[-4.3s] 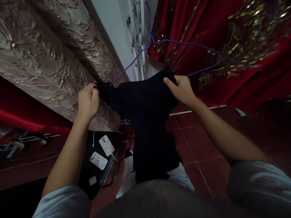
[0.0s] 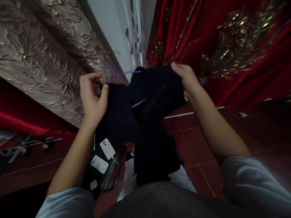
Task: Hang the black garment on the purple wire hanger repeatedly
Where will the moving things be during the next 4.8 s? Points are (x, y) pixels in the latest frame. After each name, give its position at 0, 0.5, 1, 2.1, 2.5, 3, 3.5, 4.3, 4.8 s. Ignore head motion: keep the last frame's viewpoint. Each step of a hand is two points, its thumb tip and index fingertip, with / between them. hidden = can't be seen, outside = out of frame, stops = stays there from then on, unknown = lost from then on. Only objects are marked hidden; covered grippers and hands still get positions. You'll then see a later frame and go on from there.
black garment: (149, 118) (148, 106) (147, 105) (148, 104) (148, 106) (151, 112) (155, 105) (155, 137) (150, 132)
purple wire hanger: (125, 82) (138, 66) (135, 69) stops
left hand: (108, 89)/(104, 80) (138, 106)/(138, 104) (146, 120)/(140, 115) (148, 125)/(146, 127) (148, 118)/(149, 118) (139, 77)/(135, 78) (126, 102)/(125, 107) (147, 113)/(146, 113) (117, 117)/(114, 116)
right hand: (171, 62)/(170, 73) (197, 63)/(193, 72) (162, 116)/(158, 123) (147, 121)/(147, 128) (149, 68)/(146, 80) (146, 91)/(147, 99) (146, 108)/(147, 115) (144, 104)/(148, 107) (146, 91)/(143, 88)

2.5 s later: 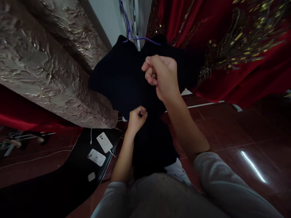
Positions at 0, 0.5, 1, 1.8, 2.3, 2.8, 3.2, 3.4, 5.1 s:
black garment: (145, 100) (149, 106) (153, 99) (152, 133) (148, 127) (149, 126) (145, 117) (147, 117) (147, 119)
purple wire hanger: (136, 42) (136, 42) (136, 42) (136, 42) (136, 42) (136, 42) (136, 42) (136, 42) (139, 55)
left hand: (146, 113)/(147, 113) (135, 65)/(130, 66) (122, 96)/(122, 101) (144, 108)/(144, 108) (113, 112)/(110, 110) (112, 108)/(111, 111) (95, 82)/(96, 87) (107, 89)/(106, 92) (104, 63)/(106, 53)
right hand: (147, 55)/(144, 70) (143, 83)/(145, 92) (143, 102)/(144, 109) (141, 98)/(146, 101) (144, 83)/(141, 81) (144, 84)/(140, 76) (157, 69)/(154, 76) (161, 69)/(158, 74) (158, 77)/(156, 83)

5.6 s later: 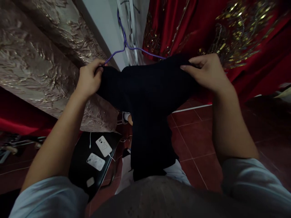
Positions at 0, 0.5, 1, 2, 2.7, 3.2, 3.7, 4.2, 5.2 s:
black garment: (149, 106) (149, 99) (154, 91) (140, 112) (140, 102) (140, 98) (145, 97) (143, 101) (149, 107)
purple wire hanger: (131, 56) (126, 50) (123, 40) (143, 67) (137, 56) (142, 53) stops
left hand: (103, 68)/(106, 64) (110, 62)/(111, 58) unknown

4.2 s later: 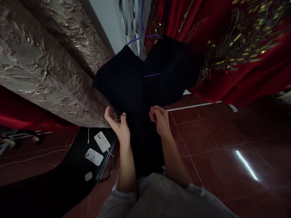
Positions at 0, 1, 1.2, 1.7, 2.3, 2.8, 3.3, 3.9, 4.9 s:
black garment: (143, 97) (150, 104) (149, 104) (147, 105) (147, 105) (146, 108) (147, 127) (148, 133) (143, 118)
left hand: (125, 113)/(113, 106) (145, 83)/(145, 74) (146, 60)/(147, 50) (142, 69)/(140, 66) (151, 66)/(149, 67) (95, 60)/(101, 72) (138, 90)/(138, 92) (146, 100)/(141, 96) (97, 83)/(96, 88)
right hand: (151, 107)/(151, 114) (148, 59)/(147, 72) (151, 56)/(149, 69) (141, 68)/(141, 63) (145, 59)/(148, 70) (138, 88)/(141, 93) (158, 104)/(165, 100) (147, 92)/(149, 95) (158, 74)/(165, 79)

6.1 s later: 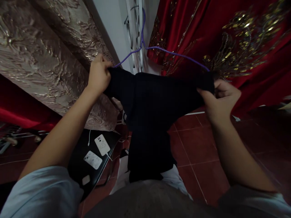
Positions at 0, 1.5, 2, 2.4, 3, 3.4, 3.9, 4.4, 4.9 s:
black garment: (150, 112) (155, 91) (138, 133) (141, 116) (139, 103) (141, 101) (143, 102) (143, 104) (143, 106)
purple wire hanger: (150, 59) (159, 22) (125, 99) (124, 75) (135, 62) (138, 65) stops
left hand: (115, 67)/(111, 73) (125, 56)/(125, 53) (111, 118)/(118, 113) (104, 84)/(97, 73) (137, 109)/(131, 113) (142, 119)/(136, 115) (134, 119)/(128, 113) (144, 122)/(144, 125) (146, 117)/(146, 119)

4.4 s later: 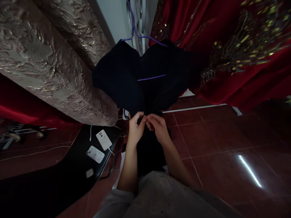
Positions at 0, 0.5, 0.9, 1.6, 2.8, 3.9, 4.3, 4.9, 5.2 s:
black garment: (145, 97) (146, 99) (148, 104) (154, 97) (150, 132) (146, 120) (148, 117) (146, 114) (145, 114)
left hand: (147, 116)/(146, 119) (148, 110)/(148, 113) (153, 57)/(152, 62) (104, 82)/(108, 87) (140, 112)/(139, 109) (102, 93)/(101, 96) (104, 89)/(104, 92) (101, 75)/(102, 70) (116, 55)/(115, 48)
right hand: (148, 115)/(146, 123) (151, 42)/(144, 64) (150, 61)/(149, 73) (144, 98)/(141, 103) (154, 105)/(158, 102) (156, 75)/(162, 81) (166, 72)/(176, 77) (163, 74)/(170, 79) (168, 77)/(169, 71)

